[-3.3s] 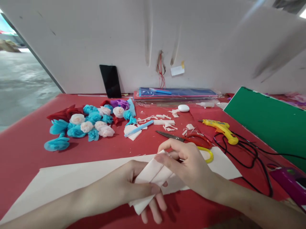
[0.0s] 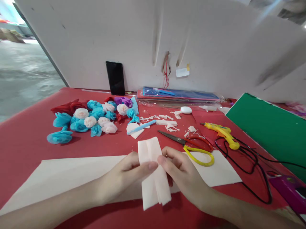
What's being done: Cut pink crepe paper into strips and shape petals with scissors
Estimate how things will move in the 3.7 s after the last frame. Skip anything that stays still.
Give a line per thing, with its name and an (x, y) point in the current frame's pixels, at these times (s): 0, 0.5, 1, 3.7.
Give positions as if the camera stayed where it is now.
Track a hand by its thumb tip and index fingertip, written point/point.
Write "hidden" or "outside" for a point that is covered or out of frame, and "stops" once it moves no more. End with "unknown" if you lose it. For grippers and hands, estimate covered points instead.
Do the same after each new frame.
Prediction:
folded pale pink crepe paper: (154, 174) (155, 183) (155, 179) (129, 126)
scissors with red and yellow handles: (185, 142) (185, 142) (183, 142) (164, 171)
left hand: (160, 161)/(165, 177) (164, 173)/(176, 184) (165, 169)/(164, 180) (130, 123)/(135, 124)
right hand: (156, 157)/(164, 170) (161, 150)/(163, 164) (185, 149)/(178, 147) (177, 213)/(140, 191)

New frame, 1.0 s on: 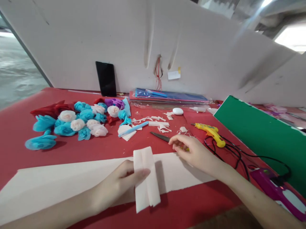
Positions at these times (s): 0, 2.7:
folded pale pink crepe paper: (146, 179) (120, 128)
scissors with red and yellow handles: (174, 142) (156, 171)
left hand: (156, 169)/(156, 180) (121, 125)/(127, 126)
right hand: (176, 148)/(170, 147) (167, 210)/(131, 192)

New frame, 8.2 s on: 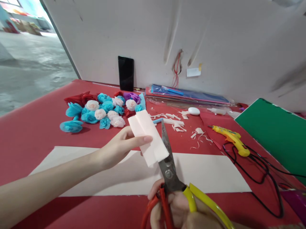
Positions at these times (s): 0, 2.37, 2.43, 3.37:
folded pale pink crepe paper: (148, 137) (150, 138) (152, 139) (153, 146)
left hand: (155, 139)/(155, 145) (156, 133)/(155, 144) (157, 134)/(156, 145) (159, 145)/(157, 154)

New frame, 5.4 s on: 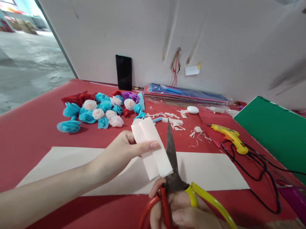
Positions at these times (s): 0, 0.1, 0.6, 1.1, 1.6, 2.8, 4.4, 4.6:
folded pale pink crepe paper: (152, 148) (152, 148) (152, 148) (152, 148) (151, 147) (153, 152) (154, 167) (154, 171)
left hand: (161, 144)/(160, 150) (161, 144)/(160, 150) (160, 144)/(161, 151) (161, 143)/(161, 150) (160, 144)/(159, 152) (159, 149)/(160, 152) (165, 173)/(169, 169) (166, 176)/(170, 170)

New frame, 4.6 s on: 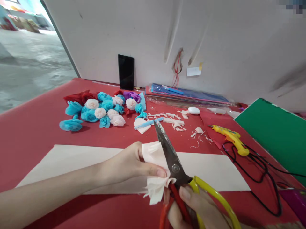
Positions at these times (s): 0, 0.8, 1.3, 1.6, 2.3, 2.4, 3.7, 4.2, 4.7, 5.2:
folded pale pink crepe paper: (156, 170) (150, 144) (151, 142) (149, 140) (149, 141) (149, 142) (150, 146) (147, 156) (134, 150) (120, 143)
narrow pale pink crepe paper strip: hidden hidden hidden hidden hidden hidden hidden (183, 151) (172, 146) (155, 161)
left hand: (169, 176)/(173, 170) (159, 140)/(156, 148) (157, 150)/(158, 154) (155, 146)/(153, 151) (153, 141)/(153, 146) (155, 141)/(154, 147) (158, 134)/(156, 149) (156, 148)/(138, 158) unknown

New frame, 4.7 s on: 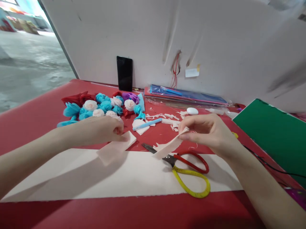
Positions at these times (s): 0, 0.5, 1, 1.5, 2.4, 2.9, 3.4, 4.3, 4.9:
folded pale pink crepe paper: (132, 151) (118, 144) (118, 144) (118, 144) (118, 144) (118, 144) (118, 144) (118, 144) hidden
narrow pale pink crepe paper strip: (169, 147) (152, 162) (154, 148) (161, 151) (162, 172) (155, 173) (147, 159) (152, 155) (157, 138)
right hand: (178, 136)/(183, 138) (161, 149)/(165, 150) (162, 143)/(164, 146) (171, 135)/(172, 141) (166, 147)/(168, 151) (163, 153)/(163, 157) (154, 151)/(154, 148) (150, 163)/(163, 176) (157, 145)/(166, 159)

